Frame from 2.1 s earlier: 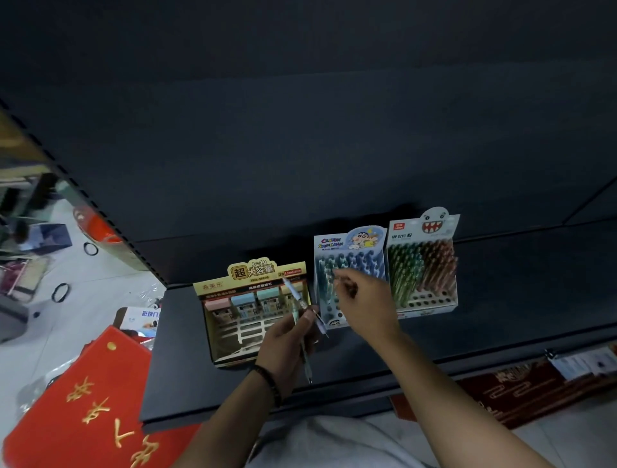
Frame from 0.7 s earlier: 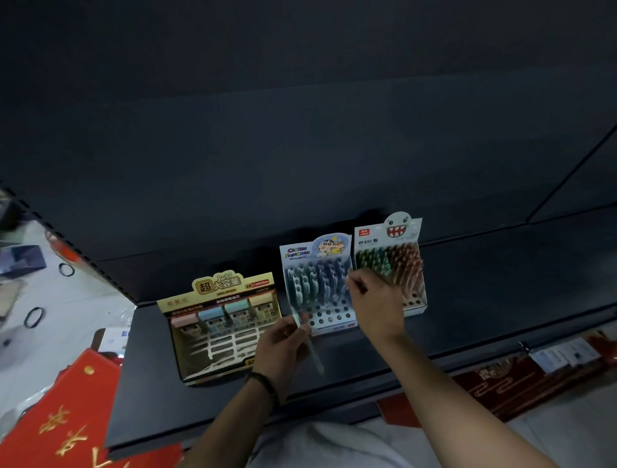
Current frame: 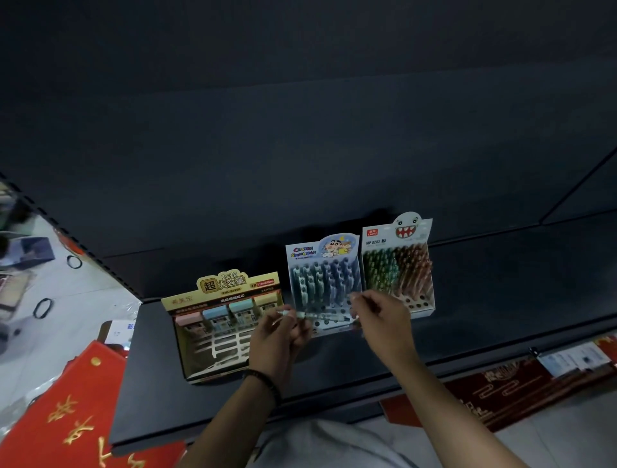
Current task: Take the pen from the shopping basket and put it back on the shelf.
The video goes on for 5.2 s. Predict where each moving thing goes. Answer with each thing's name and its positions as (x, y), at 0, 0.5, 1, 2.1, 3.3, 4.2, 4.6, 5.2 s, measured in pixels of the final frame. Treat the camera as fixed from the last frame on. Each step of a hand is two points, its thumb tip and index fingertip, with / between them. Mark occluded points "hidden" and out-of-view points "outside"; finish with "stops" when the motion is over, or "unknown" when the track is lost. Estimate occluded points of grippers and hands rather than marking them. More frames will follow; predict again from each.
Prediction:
mint green pen: (318, 315) (327, 299) (324, 292) hidden hidden hidden hidden hidden
left hand: (294, 315)/(293, 311) (311, 315)/(309, 312) (323, 344)/(314, 317) (361, 359)/(357, 361) outside outside outside outside
right hand: (354, 296)/(353, 308) (340, 287)/(348, 278) (332, 282)/(334, 266) (380, 325)/(376, 328) unknown

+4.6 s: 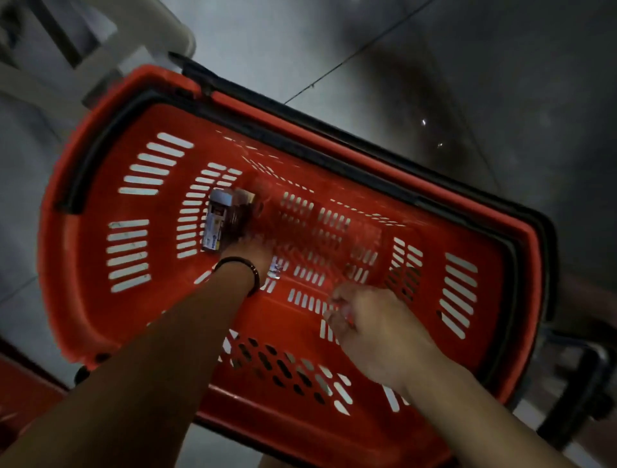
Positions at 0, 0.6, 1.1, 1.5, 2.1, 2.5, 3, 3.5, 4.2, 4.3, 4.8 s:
left hand: (263, 258)/(266, 245) (254, 311)/(253, 300) (273, 314)/(281, 303) unknown
right hand: (330, 307)/(329, 300) (337, 286)/(339, 278) (310, 332)/(312, 328) unknown

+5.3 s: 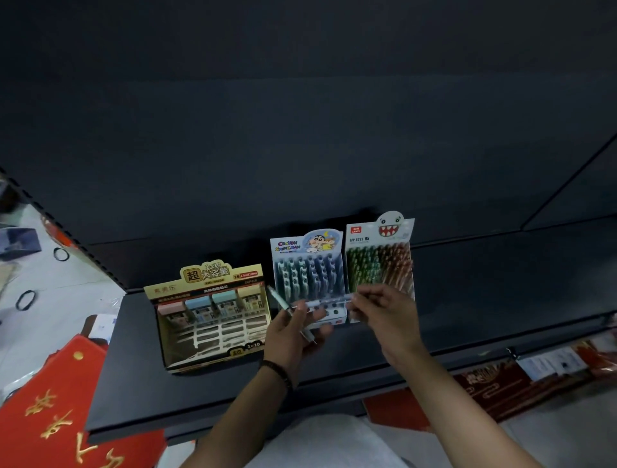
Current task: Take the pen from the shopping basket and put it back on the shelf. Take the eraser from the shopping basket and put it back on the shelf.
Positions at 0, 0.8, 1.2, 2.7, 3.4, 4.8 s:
lavender-blue pen: (328, 301) (338, 288) hidden hidden hidden hidden
mint green pen: (291, 315) (296, 317) (294, 299) (293, 299) (291, 297) hidden
left hand: (305, 304)/(311, 307) (300, 319)/(299, 319) (296, 301)/(298, 300) (286, 346)/(287, 345) (283, 359)/(286, 359) outside
right hand: (355, 297)/(358, 291) (339, 276)/(337, 281) (329, 297)/(328, 305) (297, 287)/(301, 287) (297, 303)/(294, 280) outside

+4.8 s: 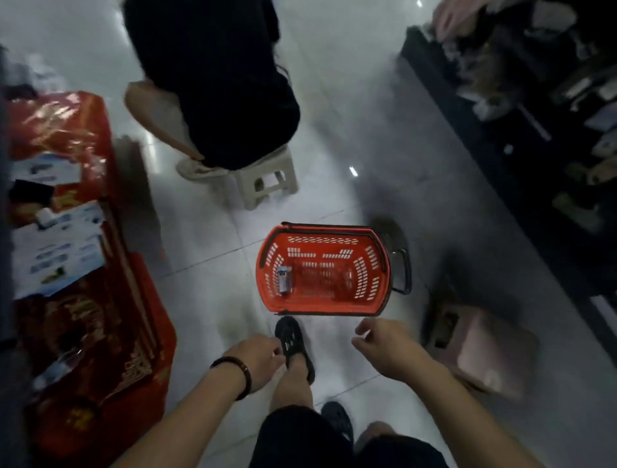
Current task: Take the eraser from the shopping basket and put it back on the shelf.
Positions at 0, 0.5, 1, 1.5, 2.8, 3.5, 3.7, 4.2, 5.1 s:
blue-capped eraser pack: hidden hidden hidden hidden (287, 218) outside outside hidden hidden
pink-capped eraser pack: hidden hidden hidden hidden (279, 220) outside outside hidden hidden
pink-capped eraser pack: hidden hidden hidden hidden (276, 227) outside outside hidden hidden
pink-capped eraser pack: hidden hidden hidden hidden (274, 229) outside outside hidden hidden
left hand: (283, 353)/(279, 358) (293, 267)/(300, 265) (292, 281)/(298, 278) (289, 282)/(297, 277) (297, 211)/(284, 212) outside outside unknown
right hand: (352, 337)/(357, 331) (327, 268)/(330, 270) (319, 285)/(318, 289) (319, 281)/(317, 285) (305, 232)/(286, 207) outside outside unknown

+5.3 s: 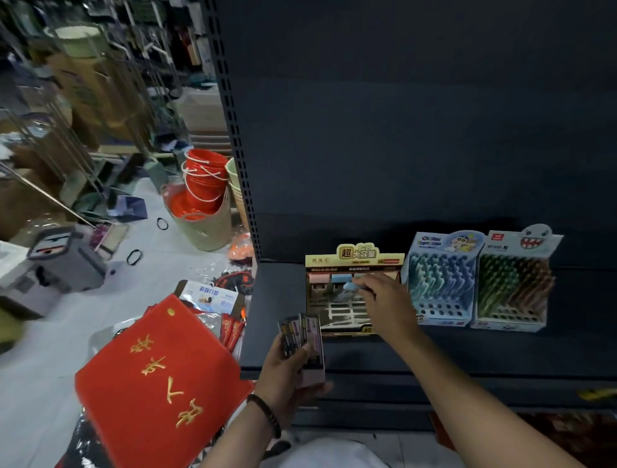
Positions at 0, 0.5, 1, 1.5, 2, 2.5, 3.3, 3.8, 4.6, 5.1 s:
pink-capped eraser pack: (311, 350) (303, 327) (318, 317) (338, 314) (333, 282) (320, 287) stops
pink-capped eraser pack: (302, 351) (293, 330) (307, 322) (309, 326) (294, 337) (288, 329) (298, 313) (311, 310) (323, 288) (318, 293)
pink-capped eraser pack: (293, 352) (286, 333) (296, 326) (299, 330) (285, 340) (280, 332) (290, 319) (283, 314) (287, 326) (289, 325)
left hand: (313, 351)/(310, 336) (304, 329)/(304, 315) (313, 321)/(312, 307) (316, 316)/(312, 311) (299, 338)/(299, 322) (293, 329)/(292, 317) (299, 315)/(300, 302) (295, 305)/(293, 300) (292, 329)/(290, 320) (292, 328)/(292, 320)
right hand: (362, 291)/(354, 282) (354, 290)/(346, 285) (323, 320)/(326, 326) (356, 311)/(344, 300) (346, 272)/(339, 267) (332, 281)/(323, 275) (317, 311)/(322, 314) (331, 320)/(324, 308) (338, 284)/(332, 278) (332, 292)/(320, 287)

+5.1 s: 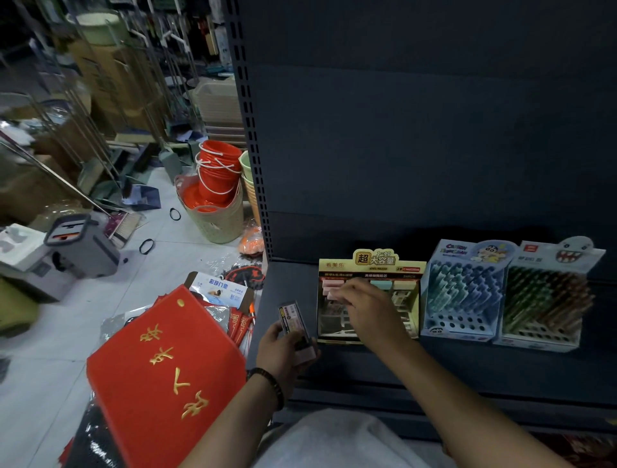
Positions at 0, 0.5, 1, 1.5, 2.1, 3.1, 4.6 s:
pink-capped eraser pack: (298, 333) (302, 326) (329, 312) (343, 309) (335, 310) (317, 305) hidden
left hand: (301, 336)/(301, 327) (298, 324)/(298, 324) (321, 319)/(320, 315) (336, 375)/(330, 329) (337, 365)/(323, 321) (460, 414)/(451, 407) outside
right hand: (346, 300)/(334, 294) (344, 299)/(343, 296) (352, 322)/(354, 308) (360, 301)/(350, 293) (343, 309)/(336, 300) (494, 443)/(492, 447) outside

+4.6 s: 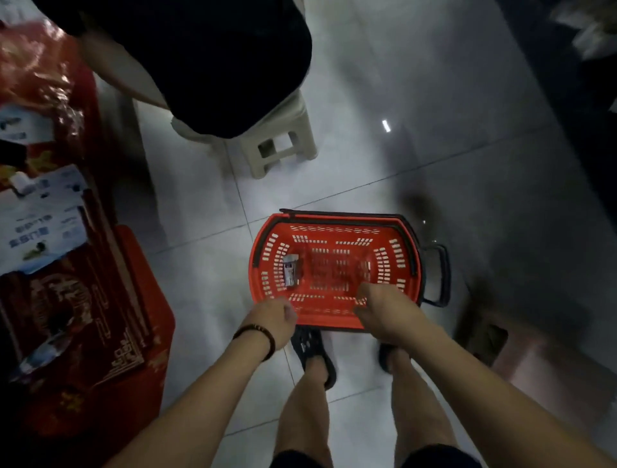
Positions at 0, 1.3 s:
left hand: (293, 305)/(293, 317) (298, 270)/(285, 271)
right hand: (353, 305)/(357, 299) (327, 282)/(327, 284)

